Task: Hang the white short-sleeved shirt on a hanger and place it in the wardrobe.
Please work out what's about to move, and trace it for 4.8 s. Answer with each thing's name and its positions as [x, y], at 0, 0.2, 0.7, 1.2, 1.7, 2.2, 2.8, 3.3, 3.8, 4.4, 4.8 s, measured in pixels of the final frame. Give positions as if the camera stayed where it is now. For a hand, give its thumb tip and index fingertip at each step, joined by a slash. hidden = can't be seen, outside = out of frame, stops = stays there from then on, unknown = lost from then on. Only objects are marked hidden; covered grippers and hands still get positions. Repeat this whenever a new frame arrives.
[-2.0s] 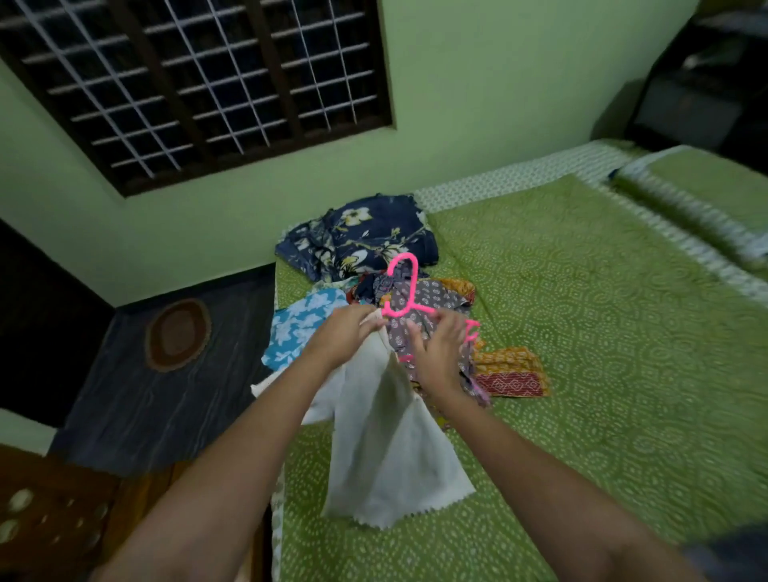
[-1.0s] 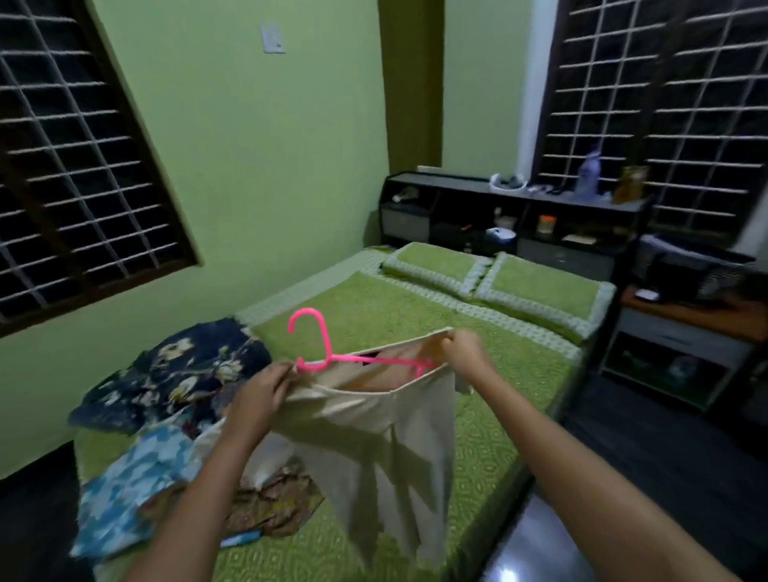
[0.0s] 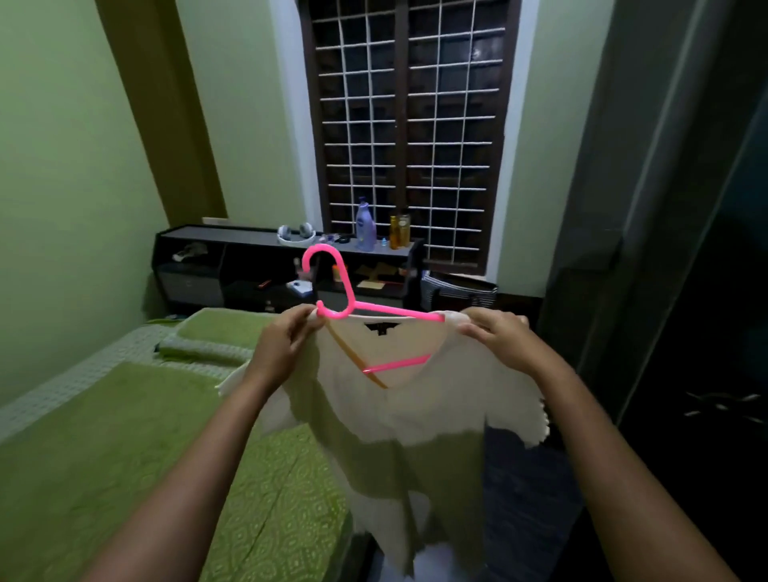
white short-sleeved shirt: [396, 438] [423, 411] [443, 311] [492, 285] [566, 267] [658, 234] [693, 157] outside outside outside outside
pink plastic hanger: [354, 306] [400, 286] [452, 232] [523, 220] [629, 215] outside outside outside outside outside outside
left hand: [314, 322]/[316, 312] [365, 298]/[368, 289] [427, 226]/[427, 225] [475, 219]/[476, 218] [598, 207]/[594, 211] [734, 197]/[754, 204] outside outside outside outside outside
right hand: [453, 319]/[455, 330] [490, 304]/[495, 317] [511, 233]/[506, 232] [558, 231]/[552, 238] [652, 223]/[656, 227] outside outside outside outside outside outside

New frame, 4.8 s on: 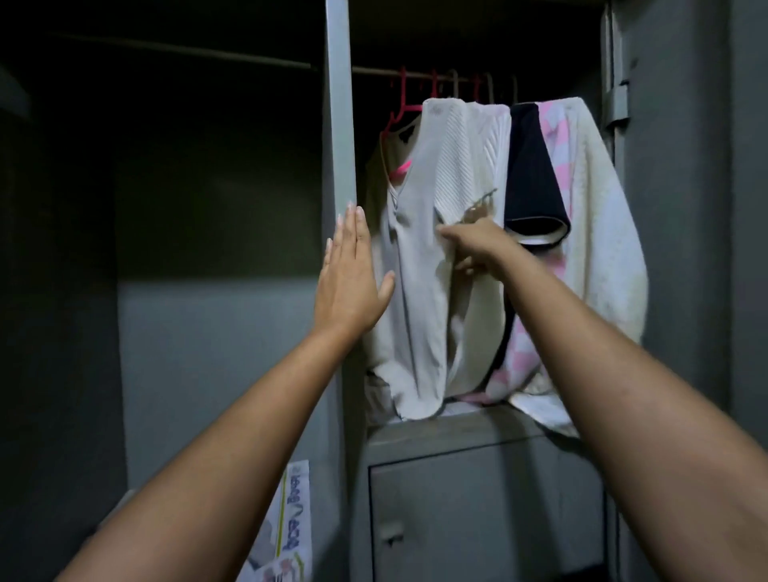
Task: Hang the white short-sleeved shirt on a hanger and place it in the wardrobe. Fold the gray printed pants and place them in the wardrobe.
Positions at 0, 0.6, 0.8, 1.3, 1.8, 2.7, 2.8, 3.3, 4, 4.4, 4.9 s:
left hand: [392, 267]/[356, 206] [357, 484]/[333, 464] [411, 507]/[387, 481] unknown
right hand: [434, 225]/[447, 237] [491, 553]/[544, 526] outside unknown

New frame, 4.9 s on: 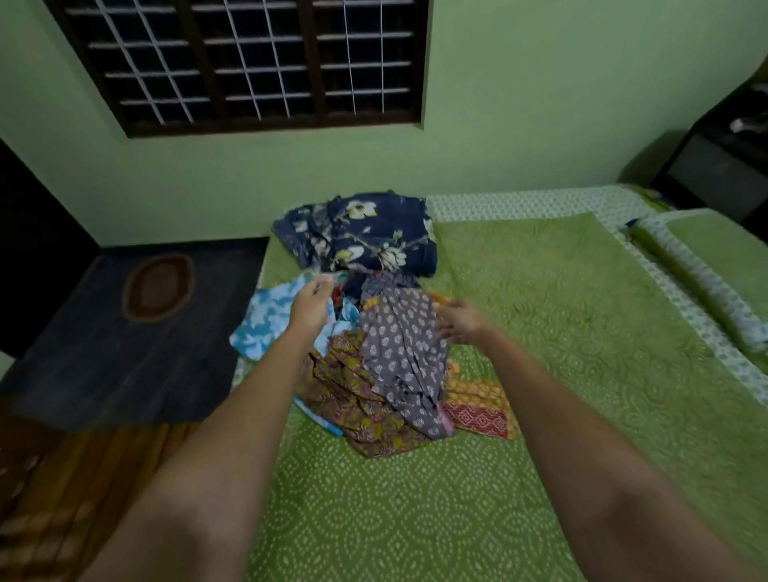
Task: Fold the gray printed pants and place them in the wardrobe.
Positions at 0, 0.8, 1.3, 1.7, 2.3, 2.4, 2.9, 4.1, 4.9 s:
gray printed garment: [404, 350] [404, 345] [423, 355] [349, 310] [320, 268] [329, 243] [335, 224] [337, 327] [314, 317]
left hand: [332, 282]/[330, 282] [389, 396]/[390, 381] [397, 348]/[386, 341] [360, 230]/[312, 224] [278, 127]/[302, 142] [266, 78]/[311, 110] [202, 69]/[274, 108] [225, 254]/[262, 266] [148, 225]/[159, 232]
right hand: [434, 308]/[439, 311] [419, 375]/[424, 370] [449, 325]/[450, 334] [483, 136]/[462, 132] [387, 204]/[411, 151] [358, 279]/[361, 237] [354, 219]/[316, 266] [340, 175]/[322, 204] [407, 193]/[402, 203]

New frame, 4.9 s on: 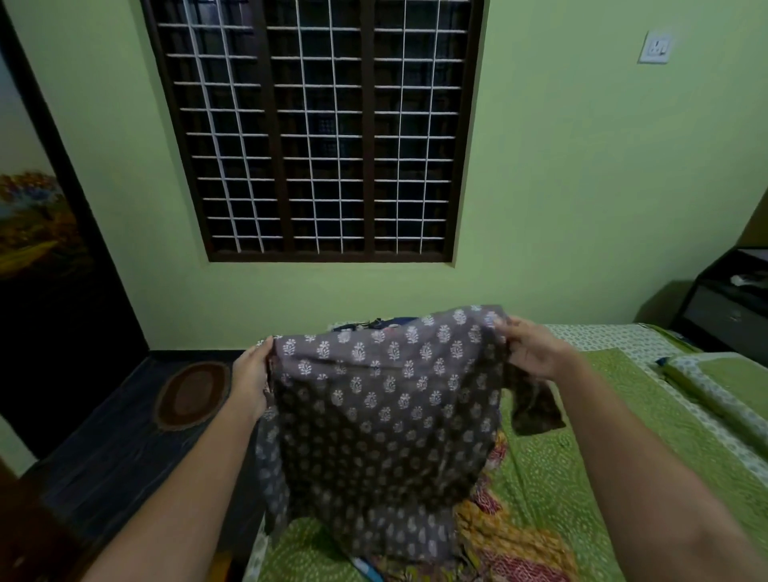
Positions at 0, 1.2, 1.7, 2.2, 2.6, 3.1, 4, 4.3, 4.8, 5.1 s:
gray printed garment: [384, 432] [396, 495] [410, 442] [432, 351] [442, 374] [430, 385] outside outside [743, 506] [714, 407]
left hand: [277, 340]/[284, 345] [304, 438]/[305, 429] [302, 317]/[289, 321] [315, 186]/[322, 195] [452, 224]/[455, 214] [423, 230]/[429, 232] [606, 411]/[607, 416] outside [686, 388]/[686, 395] [684, 408]/[683, 408]
right hand: [485, 328]/[477, 335] [504, 436]/[505, 426] [528, 323]/[536, 328] [593, 214]/[588, 215] [452, 217]/[452, 220] [447, 351]/[459, 354] outside outside outside outside

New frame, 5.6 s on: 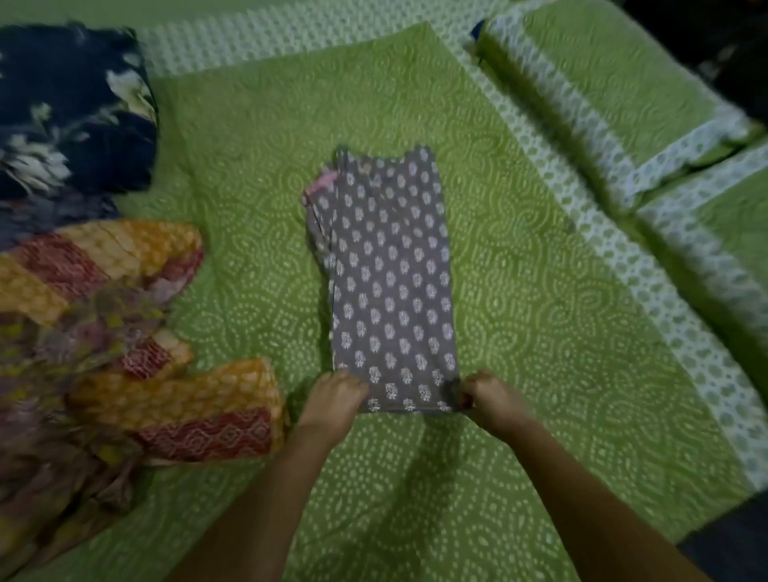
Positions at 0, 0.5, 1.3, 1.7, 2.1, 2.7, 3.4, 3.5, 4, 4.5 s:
gray printed garment: [390, 282] [395, 402] [402, 390] [402, 390] [402, 390] [401, 405] [387, 409] [384, 412] [380, 408] [367, 414]
left hand: [334, 429]/[351, 416] [365, 571]/[365, 548] [415, 374]/[399, 332] [376, 266]/[351, 244] outside/[405, 548] [338, 335]/[343, 346] [184, 399]/[184, 404] [176, 417]/[170, 417] [202, 438]/[231, 399] [186, 403]/[192, 396]
right hand: [463, 408]/[462, 409] [455, 518]/[449, 510] [414, 360]/[407, 333] [435, 253]/[452, 234] [430, 532]/[438, 494] [417, 426]/[427, 413] [329, 448]/[343, 433] [283, 461]/[294, 440] [270, 433]/[265, 404] [303, 456]/[291, 427]

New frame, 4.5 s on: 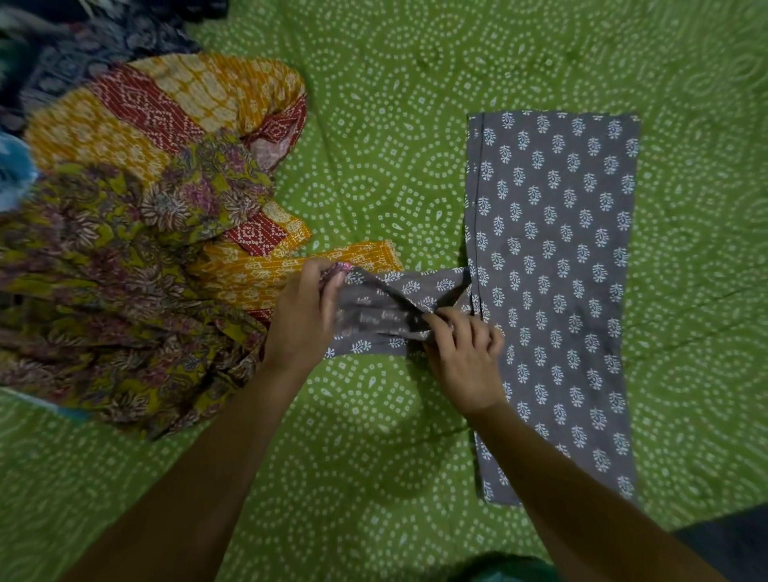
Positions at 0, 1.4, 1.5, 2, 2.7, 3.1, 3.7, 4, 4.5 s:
gray printed garment: [546, 306] [547, 305] [546, 306] [541, 299] [542, 301] [542, 305] [570, 307] [558, 307] [552, 301]
left hand: [339, 275]/[333, 271] [294, 286]/[299, 310] [292, 294]/[295, 309] [309, 305]/[290, 302] [292, 292]/[302, 314] [320, 346]/[289, 317] [602, 409]/[631, 322] [537, 351]/[515, 304] [512, 349]/[494, 303]
right hand: [437, 349]/[432, 317] [446, 301]/[461, 289] [440, 314]/[451, 301] [439, 284]/[436, 278] [458, 269]/[466, 261] [398, 354]/[447, 320] [656, 317]/[566, 314] [615, 382]/[608, 392] [612, 321]/[603, 326]

